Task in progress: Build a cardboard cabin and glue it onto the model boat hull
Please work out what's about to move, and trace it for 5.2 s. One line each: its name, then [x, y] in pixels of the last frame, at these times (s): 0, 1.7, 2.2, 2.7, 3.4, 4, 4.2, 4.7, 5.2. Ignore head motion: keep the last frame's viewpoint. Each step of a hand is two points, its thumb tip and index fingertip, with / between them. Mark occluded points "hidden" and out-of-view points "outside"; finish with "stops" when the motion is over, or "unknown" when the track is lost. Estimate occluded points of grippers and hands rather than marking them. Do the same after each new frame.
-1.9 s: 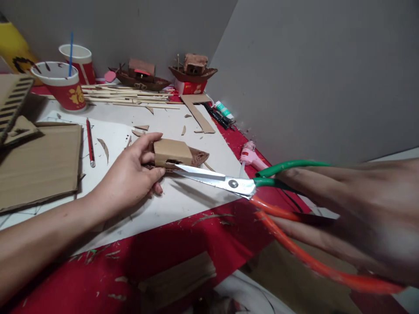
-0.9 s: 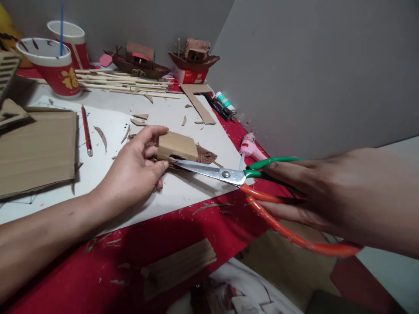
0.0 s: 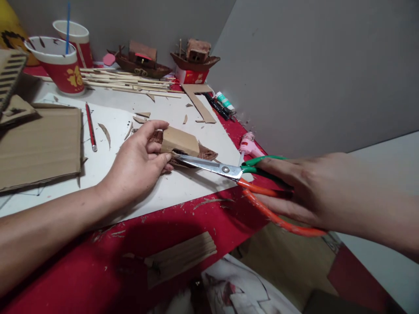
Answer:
scissors with green and orange handles: [240, 174] [238, 176] [234, 180] [234, 180] [276, 170] [204, 131] [197, 127] stops
left hand: [170, 156]/[172, 129] [171, 154]/[169, 131] [171, 155]/[170, 131] [173, 156]/[171, 133] [178, 158]/[175, 132] [180, 159]/[175, 132] [177, 158]/[174, 131] [180, 160]/[174, 132] [180, 162]/[175, 133]
right hand: [254, 196]/[258, 176] [250, 197]/[254, 183] [244, 200]/[246, 185] [244, 202]/[249, 190] [293, 199]/[279, 179] [209, 140]/[218, 135] [210, 134]/[209, 128] [187, 170]/[182, 159] [183, 163]/[181, 163]

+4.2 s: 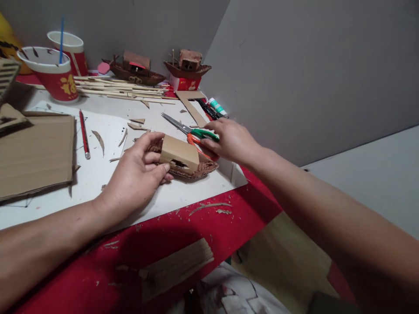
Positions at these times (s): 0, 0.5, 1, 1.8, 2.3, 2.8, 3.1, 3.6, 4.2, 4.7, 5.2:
left hand: [172, 165]/[168, 138] [174, 167]/[169, 139] [175, 168]/[170, 140] [174, 170]/[174, 142] [174, 169]/[173, 143] [174, 171]/[175, 143] [172, 172]/[175, 144] [172, 171]/[174, 143] [171, 172]/[175, 144] [172, 173]/[176, 144] [171, 174]/[179, 145]
right hand: [204, 140]/[204, 134] [182, 177]/[177, 165] [178, 170]/[176, 169] [174, 173]/[175, 180] [185, 170]/[185, 174] [179, 171]/[180, 176] [179, 171]/[181, 173] [179, 176]/[181, 183] [183, 173]/[184, 181] [187, 173]/[187, 181] [181, 175]/[182, 185]

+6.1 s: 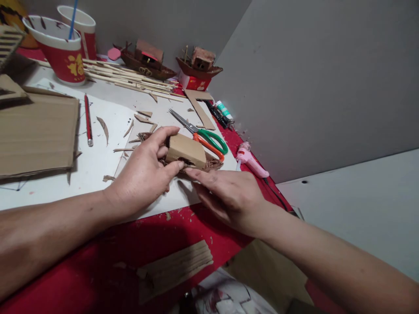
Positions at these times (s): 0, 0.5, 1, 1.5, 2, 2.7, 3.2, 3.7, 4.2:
model boat with plain cardboard cabin: [186, 154] [186, 154] [186, 152] [185, 150] [186, 151] [184, 151] [184, 153] [182, 151] [179, 149]
left hand: [184, 165]/[183, 132] [180, 165]/[183, 134] [184, 164]/[180, 131] [180, 163]/[178, 131] [181, 165]/[179, 132] [178, 166]/[182, 133] [175, 155]/[174, 128] [171, 179]/[184, 164] [164, 172]/[179, 162]
right hand: [198, 187]/[188, 175] [183, 182]/[183, 167] [185, 188]/[182, 163] [179, 179]/[179, 162] [186, 180]/[180, 163] [184, 171]/[178, 166] [220, 155]/[219, 136] [205, 148]/[194, 136] [204, 149]/[185, 147]

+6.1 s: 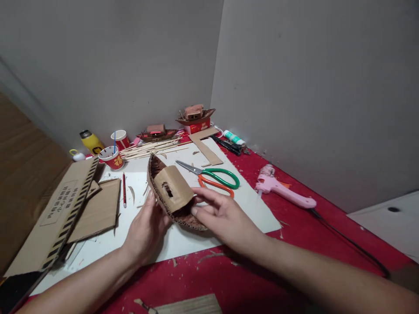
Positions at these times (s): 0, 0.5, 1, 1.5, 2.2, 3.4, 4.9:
model boat with plain cardboard cabin: [174, 193] [145, 192] [151, 196] [171, 211] [180, 211] [177, 197] [181, 191]
right hand: [189, 211]/[182, 193] [196, 217]/[184, 208] [197, 214]/[185, 208] [185, 208]/[195, 220] [184, 203]/[194, 214] [200, 208]/[187, 185] [216, 182]/[211, 175]

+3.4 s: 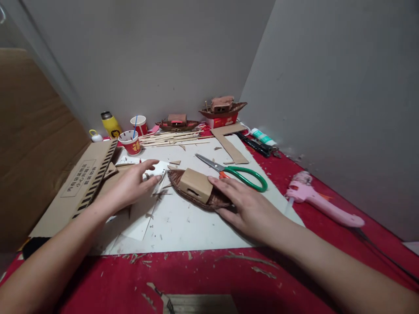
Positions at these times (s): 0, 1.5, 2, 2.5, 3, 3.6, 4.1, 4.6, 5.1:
stack of cardboard sheets with printed top piece: [86, 183] [86, 183] [86, 183] [86, 183] [86, 183] [89, 186] [84, 175] [80, 174] [58, 169]
left hand: [162, 176]/[161, 162] [178, 198]/[178, 191] [180, 205]/[188, 204] [183, 207]/[188, 197] [143, 176]/[144, 168] [131, 206]/[129, 186] [60, 180]/[65, 172] [49, 182]/[52, 171] [28, 178]/[33, 165]
right hand: [221, 204]/[210, 177] [241, 179]/[235, 171] [236, 173]/[231, 165] [233, 178]/[227, 168] [230, 188]/[223, 177] [227, 197]/[217, 187] [228, 202]/[218, 191] unknown

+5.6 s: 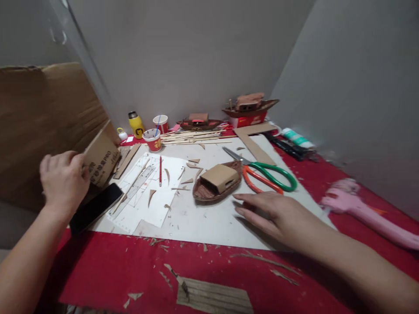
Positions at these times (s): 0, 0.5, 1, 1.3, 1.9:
thin wooden stick: [131, 188] [131, 188] [124, 189] [119, 189] [161, 178]
left hand: [84, 167]/[88, 157] [136, 176]/[131, 178] [134, 172]/[133, 176] [135, 174]/[134, 171] [173, 167]/[171, 176]

